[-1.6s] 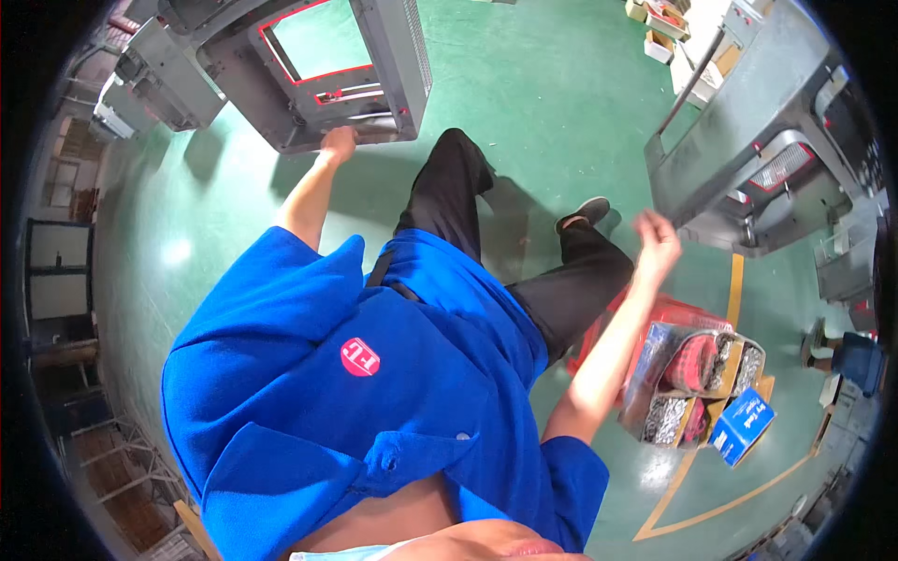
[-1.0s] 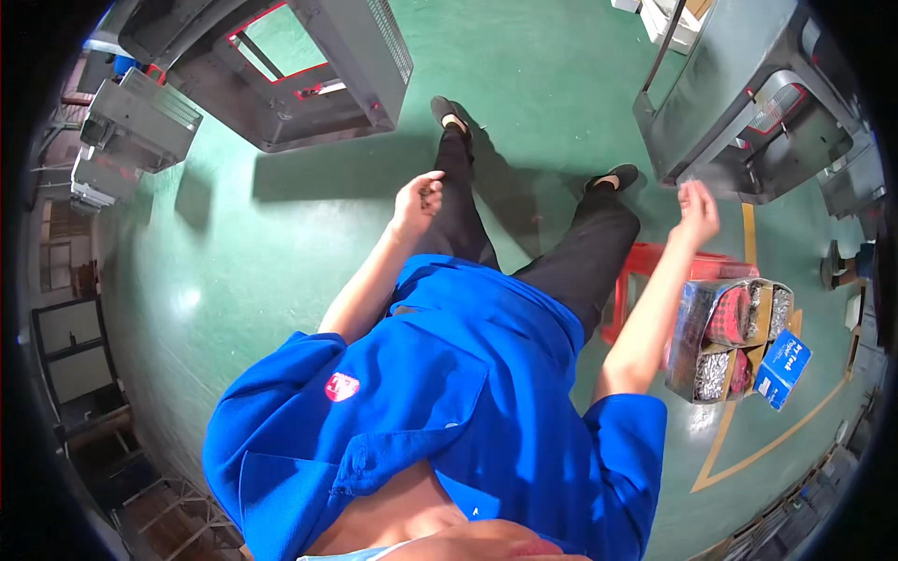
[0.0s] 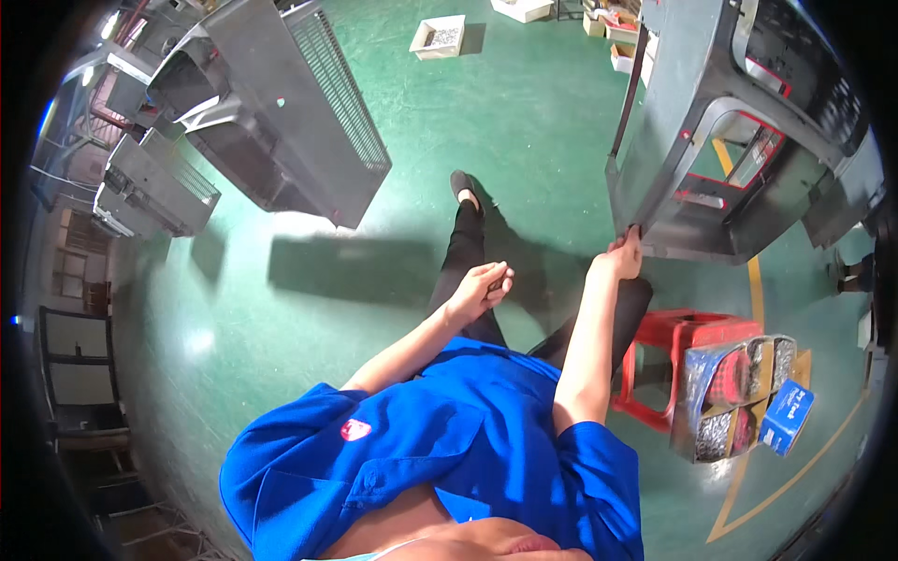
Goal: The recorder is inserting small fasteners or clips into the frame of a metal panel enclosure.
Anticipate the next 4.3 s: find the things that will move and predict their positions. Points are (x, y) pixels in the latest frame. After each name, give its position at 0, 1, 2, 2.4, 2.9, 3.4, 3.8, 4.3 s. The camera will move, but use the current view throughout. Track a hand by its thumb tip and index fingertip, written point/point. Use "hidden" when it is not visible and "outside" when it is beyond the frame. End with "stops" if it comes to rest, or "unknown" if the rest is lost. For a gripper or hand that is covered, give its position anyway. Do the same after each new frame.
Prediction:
gray metal panel enclosure with red-edged window: (723, 140) (684, 115) (629, 162) (642, 156) (642, 156) (632, 150) (620, 156) (610, 174)
handful of small black fasteners: (495, 285) (561, 193) (548, 255) (537, 296) (553, 294) (539, 264) (535, 281) (546, 298)
left hand: (502, 264)/(510, 275) (571, 176)/(576, 168) (551, 239)/(565, 235) (556, 272)/(555, 291) (568, 282)/(575, 293) (550, 255)/(561, 255) (546, 275)/(558, 268) (557, 282)/(572, 287)
right hand: (638, 227)/(633, 234) (679, 88)/(683, 82) (661, 68)/(669, 63) (566, 291)/(560, 276) (727, 167)/(730, 160) (756, 105)/(761, 102) (756, 115)/(763, 115) (622, 259)/(630, 249)

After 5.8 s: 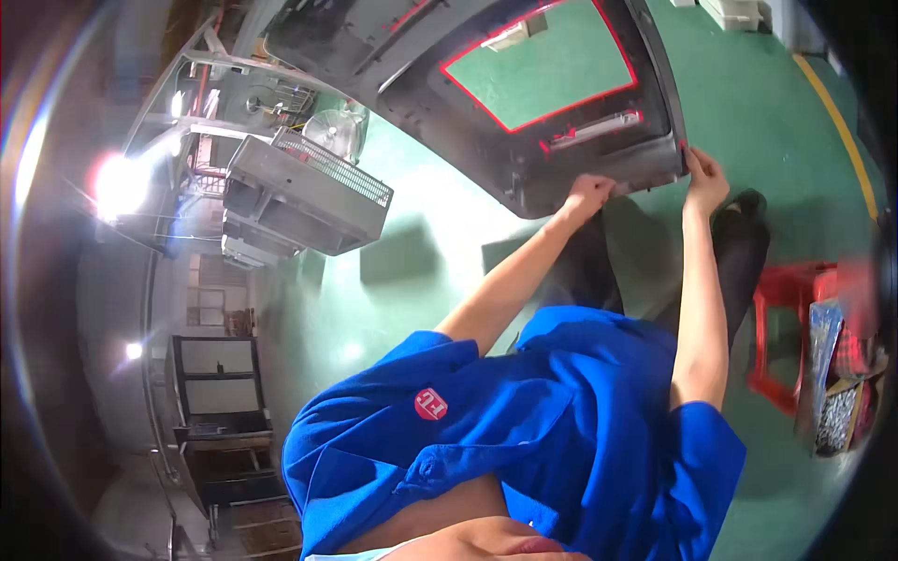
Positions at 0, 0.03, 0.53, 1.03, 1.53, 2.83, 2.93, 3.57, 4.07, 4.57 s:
gray metal panel enclosure with red-edged window: (519, 77) (519, 77) (524, 79) (529, 92) (549, 93) (561, 90) (562, 89) (548, 70) (539, 74) (527, 103)
handful of small black fasteners: (598, 194) (598, 195) (604, 215) (623, 230) (638, 228) (611, 220) (611, 220) (619, 215) (643, 214) (654, 206)
left hand: (611, 185)/(615, 192) (609, 186)/(612, 192) (614, 204)/(616, 202) (626, 208)/(642, 214) (643, 213)/(653, 211) (610, 209)/(601, 183) (612, 207)/(603, 182) (616, 205)/(601, 181) (646, 205)/(621, 179) (655, 188)/(640, 174)
right hand: (688, 151)/(692, 148) (686, 150)/(689, 148) (690, 157)/(692, 156) (635, 227)/(631, 218) (671, 223)/(670, 220) (731, 236)/(730, 231) (734, 232)/(732, 227) (729, 234)/(728, 231) (733, 252)/(732, 247) (750, 229)/(750, 227)

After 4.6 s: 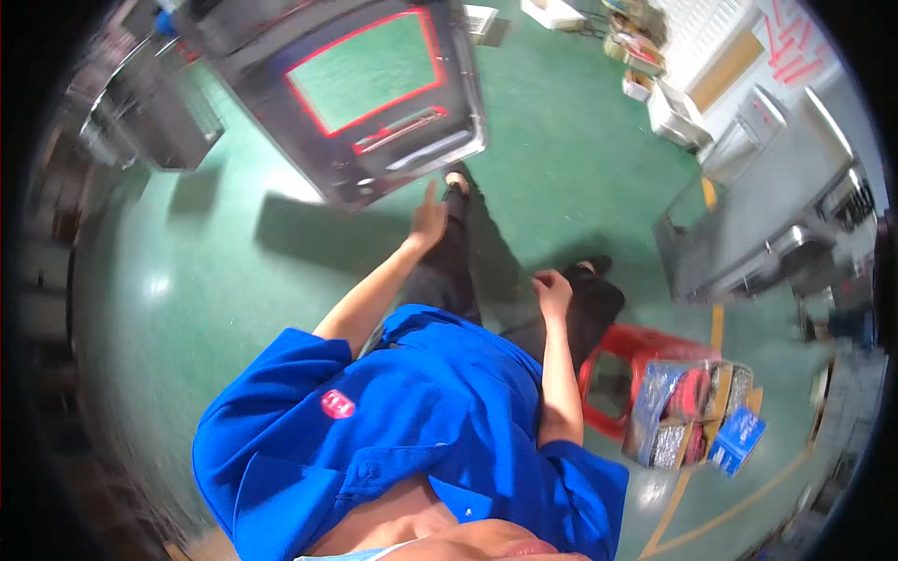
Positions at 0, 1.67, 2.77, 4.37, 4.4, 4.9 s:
gray metal panel enclosure with red-edged window: (758, 210) (758, 210) (773, 242) (709, 185) (708, 185) (724, 191)
handful of small black fasteners: (435, 220) (588, 311) (598, 336) (585, 274) (587, 274) (596, 271)
left hand: (443, 203)/(435, 186) (601, 303)/(605, 309) (609, 333)/(616, 332) (598, 253)/(609, 263) (598, 253)/(609, 262) (609, 251)/(618, 263)

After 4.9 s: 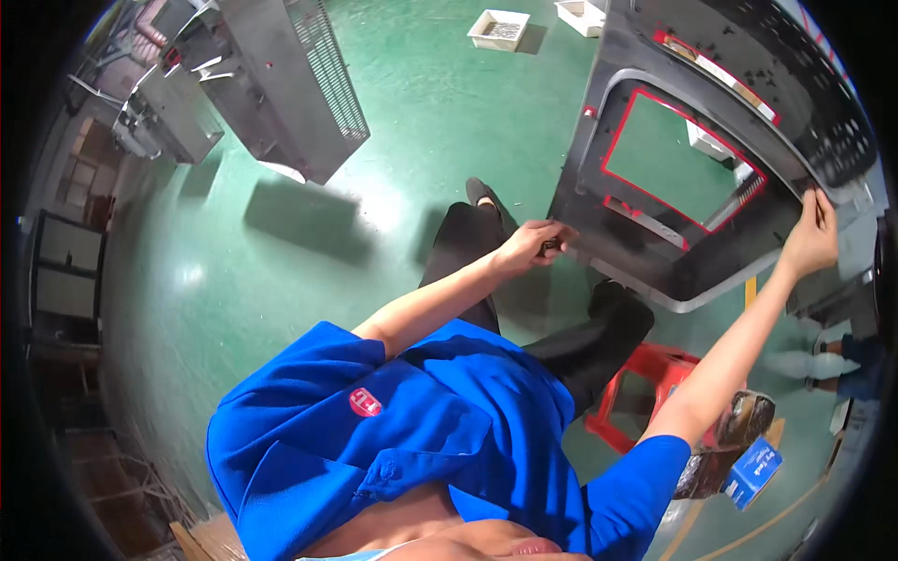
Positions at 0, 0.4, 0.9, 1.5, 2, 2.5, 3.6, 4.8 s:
gray metal panel enclosure with red-edged window: (695, 161) (689, 148) (686, 148) (683, 145) (687, 144) (681, 144) (684, 152) (649, 154)
handful of small black fasteners: (549, 245) (574, 243) (614, 234) (614, 229) (616, 207) (597, 203) (614, 226) (589, 239)
left hand: (561, 224)/(574, 238) (594, 214)/(587, 250) (620, 213)/(627, 228) (618, 205)/(630, 217) (616, 175)/(629, 188) (590, 175)/(604, 180) (606, 202)/(620, 203) (590, 223)/(596, 223)
right hand: (812, 189)/(815, 188) (766, 201)/(774, 202) (665, 174)/(665, 168) (710, 57)/(713, 47) (703, 48)/(708, 44) (690, 50)/(694, 42) (693, 101)/(704, 98) unknown

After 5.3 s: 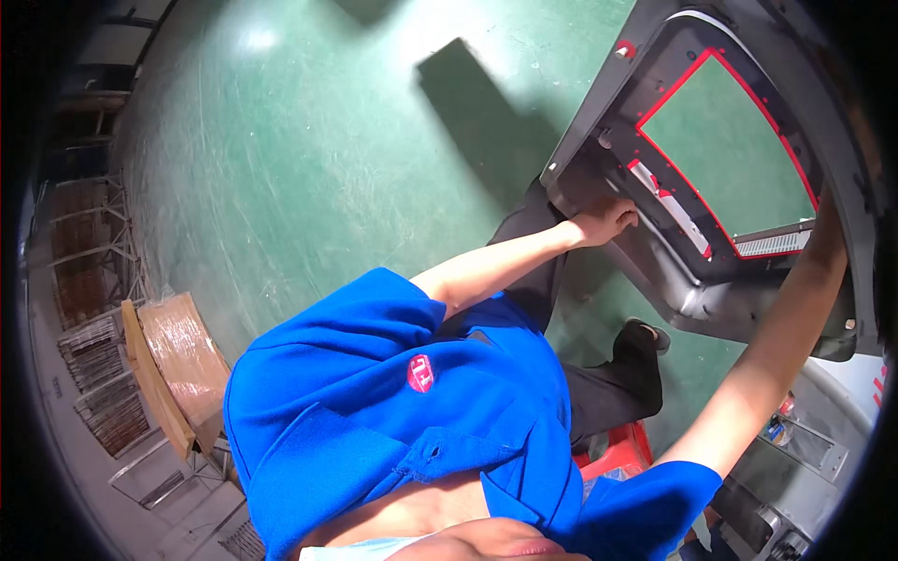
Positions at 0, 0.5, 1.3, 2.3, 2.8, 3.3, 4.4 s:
gray metal panel enclosure with red-edged window: (730, 154) (725, 158) (704, 123) (721, 102) (738, 85) (747, 99) (652, 45)
handful of small black fasteners: (617, 219) (627, 230) (642, 239) (642, 241) (653, 253) (653, 255) (602, 191)
left hand: (634, 215)/(633, 220) (642, 225)/(641, 232) (662, 234)/(655, 234) (657, 248)/(650, 249) (667, 262)/(655, 257) (668, 257)/(659, 253) (647, 187)/(640, 180)

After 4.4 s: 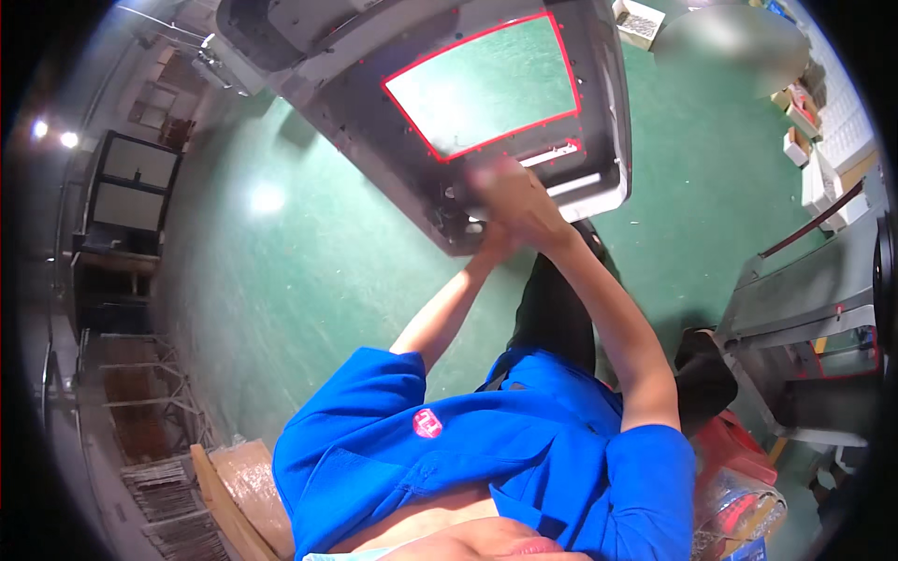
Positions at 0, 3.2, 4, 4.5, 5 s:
gray metal panel enclosure with red-edged window: (811, 330) (852, 371) (852, 337) (856, 299) (841, 309)
handful of small black fasteners: (502, 231) (766, 390) (764, 393) (762, 394) (757, 404)
left hand: (535, 206)/(533, 204) (788, 388)/(793, 377) (783, 388)/(787, 369) (782, 390)/(787, 368) (782, 396)/(784, 397)

